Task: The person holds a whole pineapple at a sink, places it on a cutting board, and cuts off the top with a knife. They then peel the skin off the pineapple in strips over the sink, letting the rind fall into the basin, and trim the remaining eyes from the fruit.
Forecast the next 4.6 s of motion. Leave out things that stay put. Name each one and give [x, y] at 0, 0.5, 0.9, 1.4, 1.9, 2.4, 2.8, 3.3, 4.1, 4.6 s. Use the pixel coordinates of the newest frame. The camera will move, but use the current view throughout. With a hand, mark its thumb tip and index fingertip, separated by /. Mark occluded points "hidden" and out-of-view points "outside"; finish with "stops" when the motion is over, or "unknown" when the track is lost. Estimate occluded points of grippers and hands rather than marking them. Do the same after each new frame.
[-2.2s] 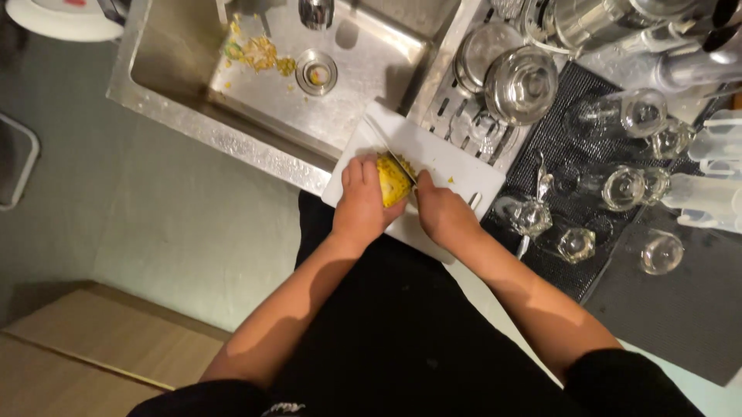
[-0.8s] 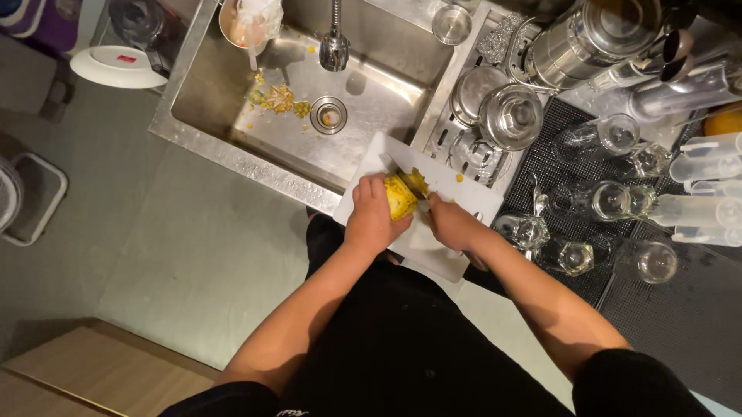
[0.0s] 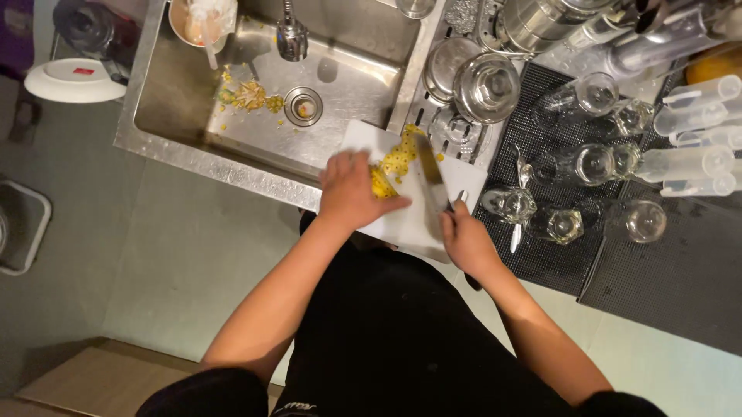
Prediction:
pineapple: [378, 182] [390, 194] [390, 194] [390, 194] [390, 194] [390, 194] [390, 194] [390, 194] [377, 198] [372, 194]
large kitchen knife: [434, 180] [486, 216] [488, 211] [459, 208] [468, 193] [490, 195] [494, 198] [479, 197] [412, 203] [376, 194]
wide strip of pineapple peel: [400, 156] [392, 152] [393, 146] [303, 160] [309, 141] stops
left hand: [402, 207]/[369, 152] [445, 184]/[446, 145] [422, 185]/[424, 174] [302, 112]/[299, 106] [405, 179]/[396, 158] [419, 187]/[420, 172] [432, 185]/[438, 181] [388, 144]/[381, 130] [375, 230]/[374, 168] [393, 223]/[355, 169]
right hand: [441, 217]/[450, 210] [473, 245]/[476, 246] [474, 244]/[477, 247] [455, 242]/[462, 238] [459, 226]/[466, 228] [477, 228]/[480, 231] [479, 230]/[482, 231] [466, 233]/[473, 232] [423, 229]/[429, 216] [415, 232]/[414, 209]

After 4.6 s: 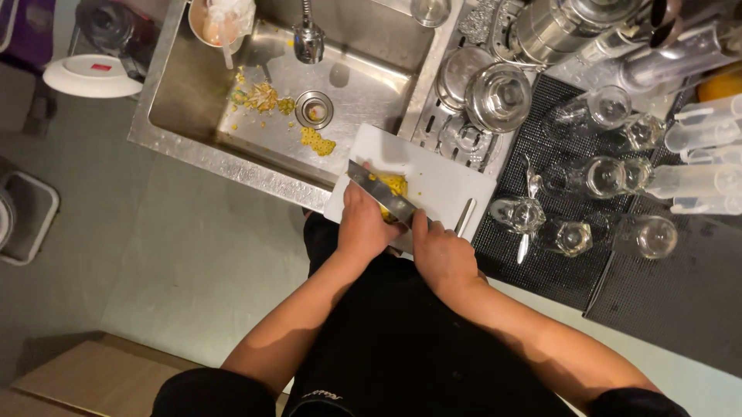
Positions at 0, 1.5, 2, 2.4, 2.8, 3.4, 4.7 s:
pineapple: [388, 195] [386, 205] [390, 202] [390, 209] [382, 214] [389, 210] [387, 208]
large kitchen knife: [387, 197] [388, 183] [399, 183] [390, 186] [410, 203] [411, 207] [408, 209]
left hand: [404, 227]/[368, 171] [397, 227]/[368, 180] [400, 227]/[368, 182] [401, 227]/[372, 182] [395, 236]/[364, 188] [399, 238]/[377, 179] [403, 232]/[374, 178]
right hand: [425, 237]/[425, 214] [422, 230]/[420, 208] [421, 221]/[423, 209] [410, 215]/[413, 207] [426, 228]/[433, 222] [432, 239]/[438, 233] [425, 237]/[428, 230]

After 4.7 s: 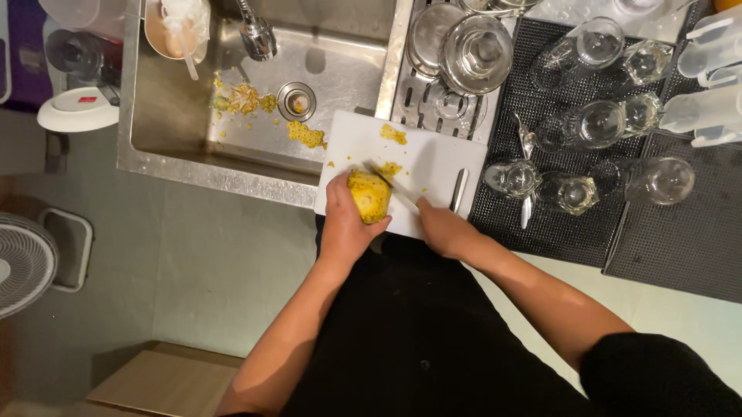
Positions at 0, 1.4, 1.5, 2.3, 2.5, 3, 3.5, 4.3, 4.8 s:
pineapple: [369, 196] [357, 196] [357, 196] [357, 196] [357, 196] [357, 196] [357, 196] [362, 196] [350, 188]
large kitchen knife: [397, 191] [406, 200] [416, 202] [426, 212] [422, 208] [416, 201] [403, 174] [394, 173] [394, 178]
narrow strip of pineapple peel: hidden [371, 130] [361, 128] [335, 112] stops
left hand: [389, 218]/[348, 168] [337, 119]/[333, 124] [319, 117]/[316, 123] [384, 179]/[404, 169] [378, 171]/[383, 174] [294, 144]/[293, 133] [262, 121]/[265, 99] [353, 223]/[356, 171] [353, 224]/[332, 164]
right hand: [417, 217]/[421, 209] [427, 224]/[436, 220] [426, 231]/[438, 229] [414, 251]/[424, 259] [409, 249]/[419, 256] [407, 238]/[418, 242] [396, 213]/[408, 218] [410, 204]/[419, 199] [415, 206]/[423, 201]

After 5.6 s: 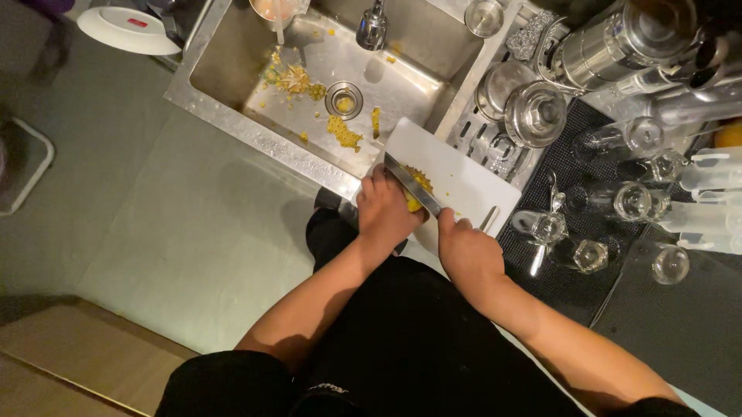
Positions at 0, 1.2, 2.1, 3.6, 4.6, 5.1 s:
large kitchen knife: [415, 188] [409, 172] [424, 177] [442, 181] [405, 182] [409, 197]
left hand: [425, 212]/[394, 169] [425, 205]/[398, 171] [428, 208]/[399, 168] [433, 211]/[400, 164] [443, 200]/[425, 184] [429, 202]/[415, 181]
right hand: [453, 233]/[455, 226] [446, 208]/[446, 192] [457, 208]/[454, 196] [462, 214]/[469, 209] [441, 220]/[443, 198] [435, 227]/[444, 214]

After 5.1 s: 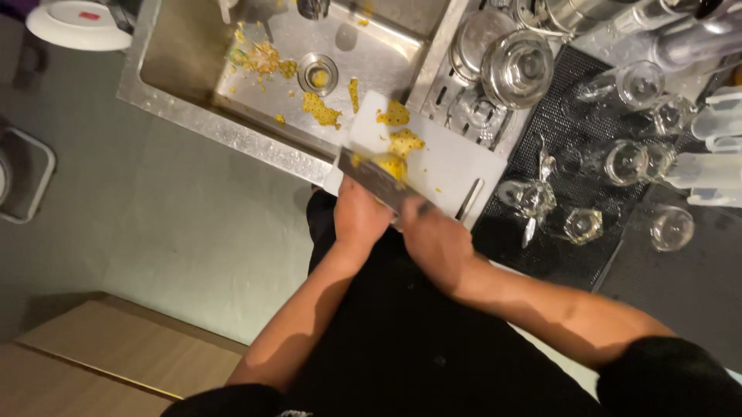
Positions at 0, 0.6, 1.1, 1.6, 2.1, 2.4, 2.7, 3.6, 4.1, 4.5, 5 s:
pineapple: [385, 174] [386, 182] [386, 182] [388, 177] [385, 181] [379, 187] [389, 185] [392, 176] [391, 176] [379, 181] [352, 191]
large kitchen knife: [378, 182] [394, 179] [404, 180] [405, 167] [403, 165] [408, 167] [412, 172] [399, 159] [410, 168] [413, 172] [423, 169]
left hand: [399, 186]/[382, 165] [401, 206]/[361, 154] [401, 201]/[371, 158] [402, 197]/[371, 156] [400, 199]/[366, 157] [393, 209]/[360, 165] [395, 208]/[378, 158] [403, 199]/[377, 150] [403, 199]/[375, 147] [393, 205]/[362, 155] [365, 219]/[332, 172]
right hand: [408, 212]/[416, 196] [431, 222]/[435, 212] [438, 222]/[439, 201] [431, 204]/[434, 193] [422, 197]/[430, 190] [427, 193]/[433, 187] [434, 204]/[443, 201] [430, 203]/[433, 188] [426, 203]/[430, 194] [430, 201]/[436, 198] [438, 208]/[445, 206]

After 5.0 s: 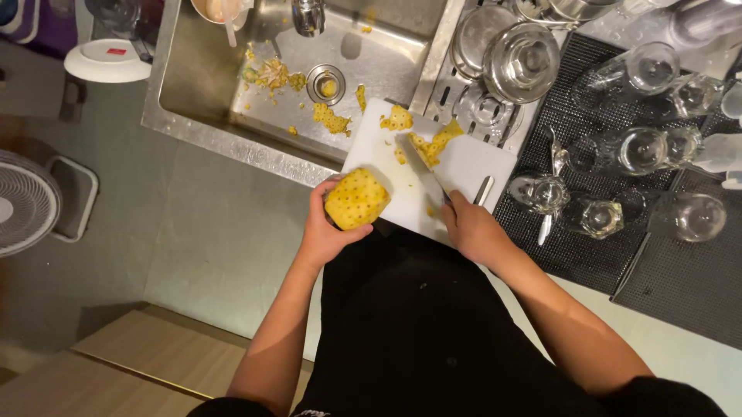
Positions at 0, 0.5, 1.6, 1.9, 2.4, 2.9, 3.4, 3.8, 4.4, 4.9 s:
pineapple: [356, 199] [369, 185] [368, 194] [370, 195] [382, 187] [385, 188] [387, 186] [390, 188] [386, 191] [383, 187]
large kitchen knife: [425, 173] [394, 187] [402, 163] [419, 171] [441, 197] [389, 186] [393, 187] [382, 173] [378, 175] [377, 168]
left hand: [371, 226]/[336, 182] [384, 200]/[348, 170] [382, 220]/[349, 171] [377, 222]/[361, 161] [388, 216]/[367, 157] [399, 215]/[372, 162] [407, 209]/[372, 173] [404, 202]/[376, 173] [403, 208]/[367, 169] [401, 206]/[367, 171]
right hand: [443, 210]/[451, 207] [437, 223]/[438, 212] [430, 194]/[438, 178] [448, 207]/[457, 194] [454, 217]/[460, 206] [430, 227]/[427, 210] [436, 229]/[435, 217] [427, 216]/[428, 196] [431, 214]/[429, 202] [425, 210]/[427, 200]

